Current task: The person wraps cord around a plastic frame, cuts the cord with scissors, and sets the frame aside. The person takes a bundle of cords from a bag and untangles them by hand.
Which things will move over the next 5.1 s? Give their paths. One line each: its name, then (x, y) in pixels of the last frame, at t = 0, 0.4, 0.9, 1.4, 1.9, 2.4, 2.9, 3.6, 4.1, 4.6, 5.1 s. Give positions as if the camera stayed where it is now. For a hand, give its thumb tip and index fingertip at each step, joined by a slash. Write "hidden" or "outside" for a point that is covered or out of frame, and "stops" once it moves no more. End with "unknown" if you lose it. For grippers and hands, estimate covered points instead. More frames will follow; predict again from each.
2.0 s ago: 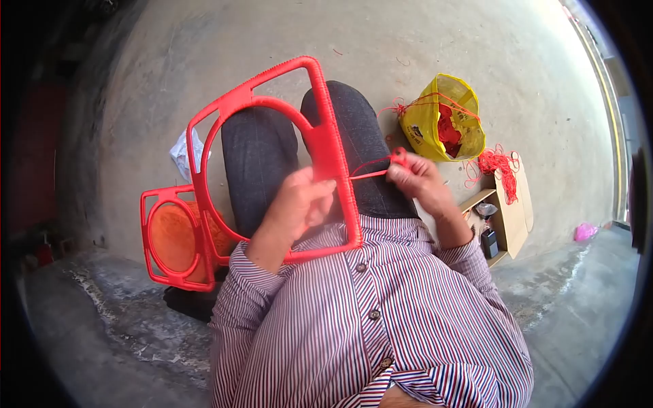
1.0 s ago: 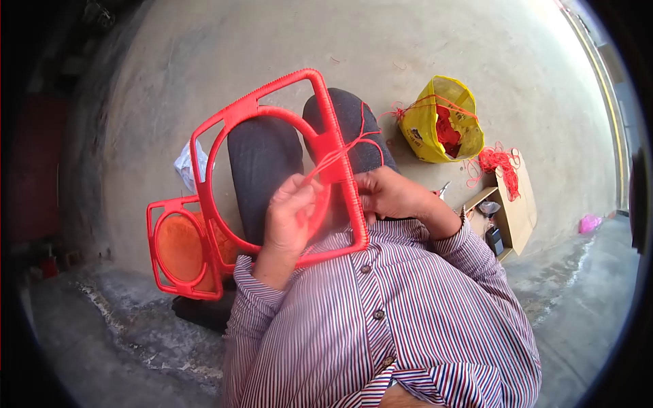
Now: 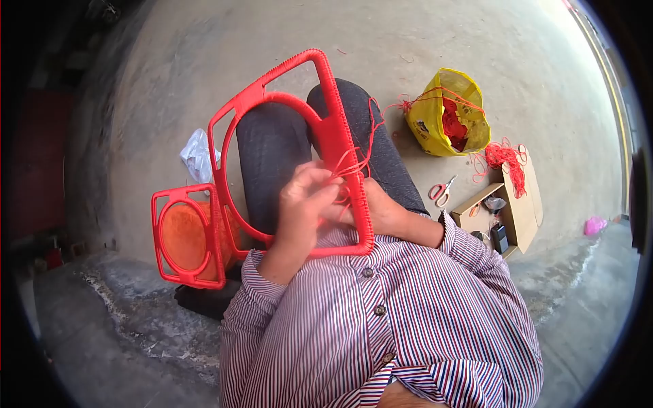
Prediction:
red cord-wrapped plastic frame: (287, 161) (288, 161) (283, 162) (283, 161) (284, 160) (289, 158) (300, 162) (321, 158) (301, 158) (261, 162) (242, 166)
single length of red cord: (360, 159) (362, 156) (396, 154) (437, 157) (390, 179) (391, 162) (366, 177) (374, 169) (367, 171) (353, 175) (364, 166)
red-handled scissors: (442, 192) (442, 192) (442, 192) (442, 192) (442, 192) (442, 192) (442, 192) (437, 193) (415, 191) (416, 147) (365, 204)
left hand: (334, 188)/(334, 179) (333, 193)/(336, 184) (330, 186)/(329, 167) (347, 171)/(350, 170) (345, 169)/(351, 173) (338, 161)/(341, 181) (335, 156)/(345, 153) (341, 169)/(353, 155) (324, 175)/(349, 169) (301, 181)/(341, 168) (293, 178)/(330, 156)
right hand: (326, 213)/(324, 198) (332, 212)/(329, 202) (427, 154)/(418, 152) (504, 125)/(500, 116) (379, 196)/(374, 194) (430, 131)/(425, 137) (446, 173)/(442, 173) (430, 198)/(436, 202) (408, 200)/(410, 199) (417, 168)/(405, 169) (395, 220)/(370, 232)

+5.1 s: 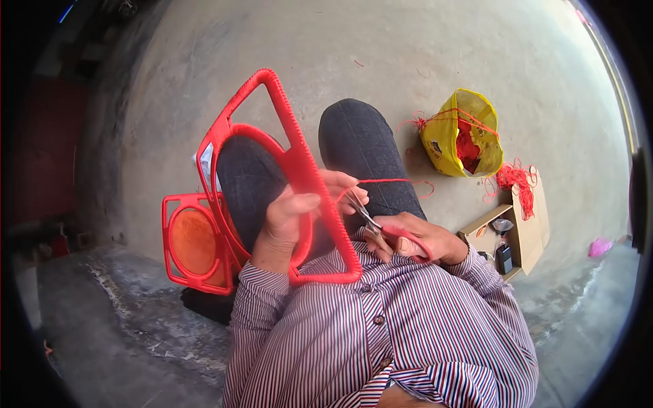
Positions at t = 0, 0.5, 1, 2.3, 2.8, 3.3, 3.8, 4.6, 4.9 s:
red cord-wrapped plastic frame: (270, 186) (275, 184) (281, 188) (278, 184) (280, 184) (283, 180) (280, 180) (271, 188) (264, 192)
single length of red cord: (383, 182) (390, 189) hidden (409, 160) hidden hidden hidden hidden hidden
red-handled scissors: (380, 227) (375, 223) (393, 198) (424, 205) (424, 205) (424, 205) (424, 205) (424, 205) hidden
left hand: (317, 201)/(351, 180) (330, 199)/(344, 190) (359, 198)/(360, 192) (342, 200)/(338, 179) (356, 204)/(344, 180) (358, 205)/(350, 182) (349, 200)/(343, 179) (345, 187)/(342, 176) (348, 192)/(343, 177)
right hand: (405, 244)/(383, 250) (370, 252)/(371, 222) (370, 218)/(378, 198) (431, 182)/(427, 188) (354, 183)/(360, 182) (363, 173)/(365, 183) (387, 155)/(380, 170) (358, 190)/(351, 204) (356, 185)/(341, 195)

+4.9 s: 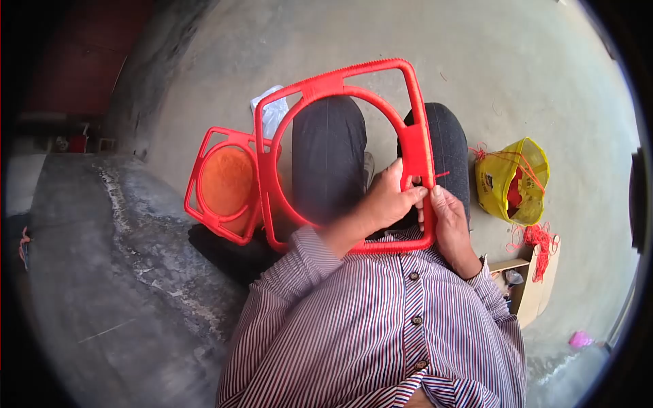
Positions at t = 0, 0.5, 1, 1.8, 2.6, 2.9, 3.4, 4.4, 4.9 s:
red cord-wrapped plastic frame: (343, 158) (346, 161) (341, 154) (334, 161) (358, 155) (355, 154) (355, 153) (357, 157) (366, 152)
left hand: (424, 190)/(423, 175) (368, 161)/(365, 152) (310, 70)/(298, 51) (345, 73)/(306, 71) (262, 135)/(278, 128) (264, 136)/(275, 135) (268, 131)/(278, 133) (268, 130)/(281, 126) (344, 217)/(351, 206)
right hand: (436, 187)/(416, 191) (438, 187)/(424, 206) (435, 202)/(427, 213) (433, 197)/(428, 209) (455, 185)/(445, 207) (456, 185)/(446, 205) (457, 185)/(447, 207) (458, 171)/(450, 193) (455, 166)/(448, 187)

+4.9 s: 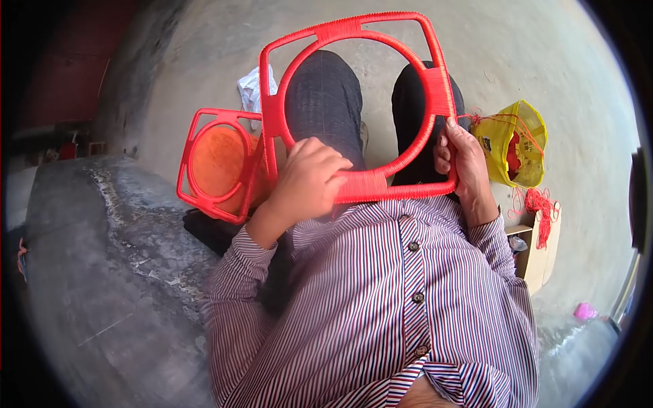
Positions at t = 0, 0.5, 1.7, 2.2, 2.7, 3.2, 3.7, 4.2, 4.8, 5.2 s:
red cord-wrapped plastic frame: (356, 107) (364, 105) (351, 105) (359, 105) (359, 105) (353, 104) (265, 95) (196, 151) (177, 162) (199, 165)
left hand: (338, 178)/(344, 164) (350, 203)/(355, 173) (264, 161)/(279, 155) (267, 161)/(270, 156) (260, 170)/(262, 165) (275, 161)/(274, 156) (220, 165)/(229, 165) (194, 202)/(200, 200) (172, 219)/(177, 213) (188, 218)/(194, 215)
right hand: (452, 118)/(447, 140) (455, 118)/(448, 140) (457, 118)/(449, 138) (460, 118)/(450, 138) (459, 119)/(450, 138) (459, 120)/(449, 139) (452, 125)/(428, 131) stops

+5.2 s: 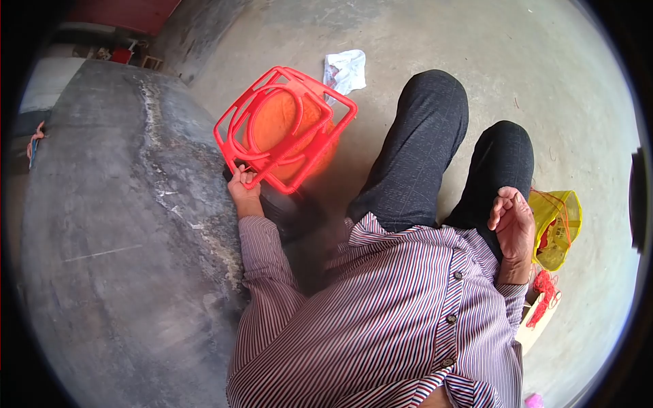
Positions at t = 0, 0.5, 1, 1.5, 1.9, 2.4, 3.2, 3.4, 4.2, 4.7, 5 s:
red cord-wrapped plastic frame: (271, 122) (281, 122) (288, 124) (305, 117) (304, 117) (304, 116) (436, 154) stops
left hand: (232, 167)/(240, 167) (252, 170)/(258, 173) (271, 174)/(266, 184) (277, 175)/(269, 184) (276, 176)/(268, 185) (275, 175)/(268, 181) (299, 140)/(281, 130) (347, 104)/(336, 88) (430, 84)/(425, 71) (420, 82)/(416, 70) (437, 82)/(431, 71)

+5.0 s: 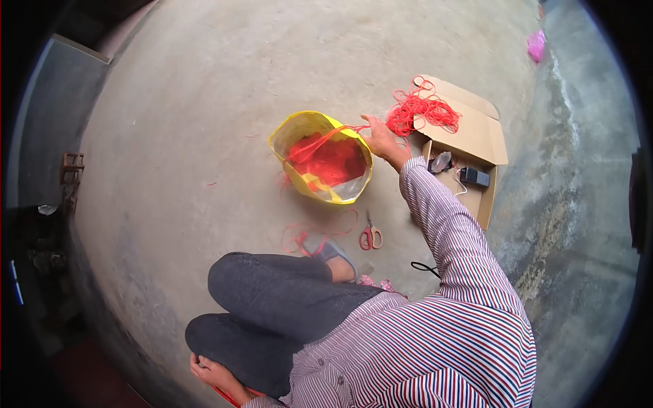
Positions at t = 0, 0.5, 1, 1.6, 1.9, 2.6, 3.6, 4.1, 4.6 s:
tangled bundle of red cords: (420, 112) (422, 114) (366, 219) (274, 280) (258, 254) (222, 190) (198, 309) (194, 287) (179, 301)
left hand: (198, 358)/(192, 355) (202, 339)/(190, 333) (298, 310)/(291, 286) outside (124, 405)/(129, 396) (188, 391)/(185, 392) (134, 347)/(142, 349) (154, 350)/(169, 352) (170, 341)/(160, 316)
right hand: (357, 134)/(363, 120) (359, 133)/(357, 138) (296, 345)/(290, 335) (293, 258)/(278, 242) (276, 220)/(268, 218) (171, 183)/(159, 189) (177, 312)/(168, 287) (118, 301)/(136, 309) (121, 362)/(125, 359)

